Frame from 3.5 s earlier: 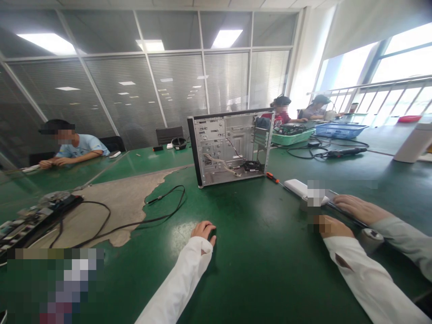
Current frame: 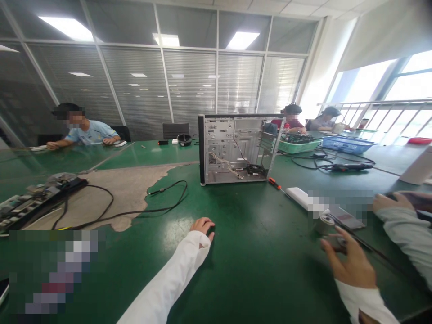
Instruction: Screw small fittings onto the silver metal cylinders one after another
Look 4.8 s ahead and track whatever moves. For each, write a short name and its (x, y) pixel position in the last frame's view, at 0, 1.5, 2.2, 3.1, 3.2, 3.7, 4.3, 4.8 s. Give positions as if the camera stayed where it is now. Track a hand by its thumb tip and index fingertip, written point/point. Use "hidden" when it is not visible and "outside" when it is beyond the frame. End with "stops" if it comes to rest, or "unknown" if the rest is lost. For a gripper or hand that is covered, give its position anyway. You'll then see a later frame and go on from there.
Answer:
silver metal cylinder: (337, 242) (213, 225) (212, 224) (214, 220) (215, 217) (222, 214) (228, 216) (218, 228)
left hand: (211, 235)/(214, 226) (201, 232)/(203, 224) stops
right hand: (323, 245)/(336, 226) (218, 234)/(211, 214) (216, 231)/(212, 219) (217, 218)/(221, 212) (219, 214)/(222, 212) (223, 210)/(221, 213) (227, 209)/(220, 212) (218, 221)/(218, 215)

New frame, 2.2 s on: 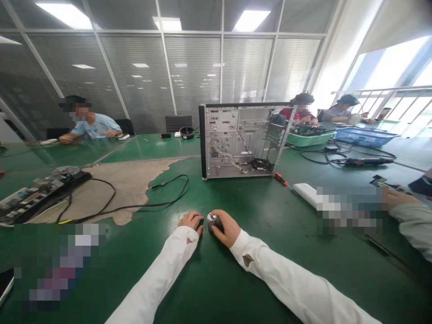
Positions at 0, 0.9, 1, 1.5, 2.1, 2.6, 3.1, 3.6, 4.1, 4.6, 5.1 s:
silver metal cylinder: (212, 221) (214, 217) (215, 214) (223, 211) (229, 214) (218, 225) (212, 220) (212, 220) (206, 219) stops
right hand: (216, 228)/(212, 216) (218, 215)/(222, 209) (220, 211)/(223, 208) (224, 206)/(222, 210) (228, 206)/(220, 209) (218, 219)/(218, 212) (214, 230)/(214, 209) (216, 230)/(210, 213) (218, 225)/(211, 211) (218, 226)/(210, 216) (209, 217)/(206, 212)

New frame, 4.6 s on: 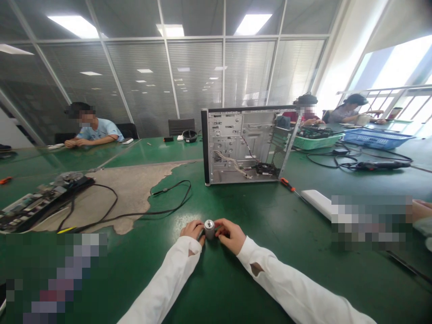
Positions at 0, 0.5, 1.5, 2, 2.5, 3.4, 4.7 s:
small dark fitting: hidden (209, 222) (226, 229) stops
right hand: (222, 238)/(213, 226) (212, 227)/(209, 222) (226, 238)/(221, 230) stops

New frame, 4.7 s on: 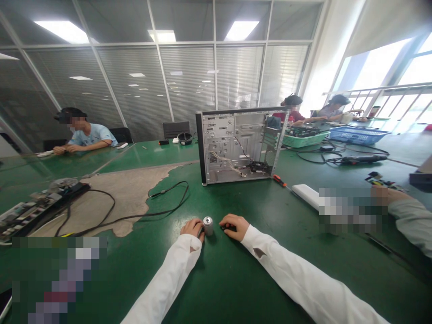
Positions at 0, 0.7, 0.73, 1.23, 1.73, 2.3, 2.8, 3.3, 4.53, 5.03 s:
silver metal cylinder: (209, 225) (208, 225) (208, 225) (207, 225) (208, 226) (214, 222) (323, 226) (367, 249) (360, 246) (360, 246)
small dark fitting: (223, 226) (224, 226) (224, 226) hidden hidden hidden (224, 229) (224, 229) (264, 212) hidden
right hand: (227, 232)/(220, 227) (227, 232)/(220, 227) (227, 232)/(220, 225) (209, 234)/(209, 215) (207, 234)/(209, 211) (212, 230)/(216, 210) (311, 231)/(329, 220) (356, 247)/(382, 235) (267, 215)/(263, 211) unknown

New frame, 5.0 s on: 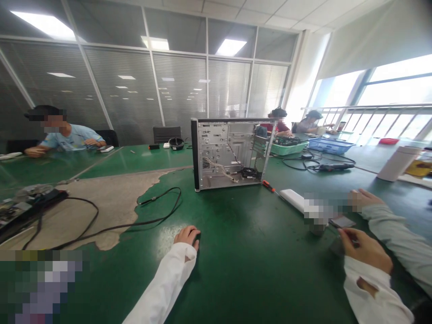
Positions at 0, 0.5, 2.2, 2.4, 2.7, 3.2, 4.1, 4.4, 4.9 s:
silver metal cylinder: (316, 227) (316, 227) hidden (319, 224) (313, 223) (299, 222) (209, 237) stops

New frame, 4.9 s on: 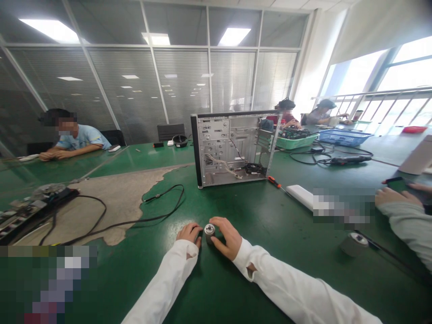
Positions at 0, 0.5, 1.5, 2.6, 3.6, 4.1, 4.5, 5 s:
silver metal cylinder: (210, 233) (209, 233) (209, 234) (215, 221) (221, 210) (228, 216) (230, 222) (214, 235)
right hand: (216, 240)/(210, 224) (215, 238)/(208, 228) (213, 239)/(207, 229) (222, 217)/(224, 217) (227, 210)/(224, 216) (230, 211)/(225, 216) (229, 214)/(223, 215) (218, 230)/(215, 224)

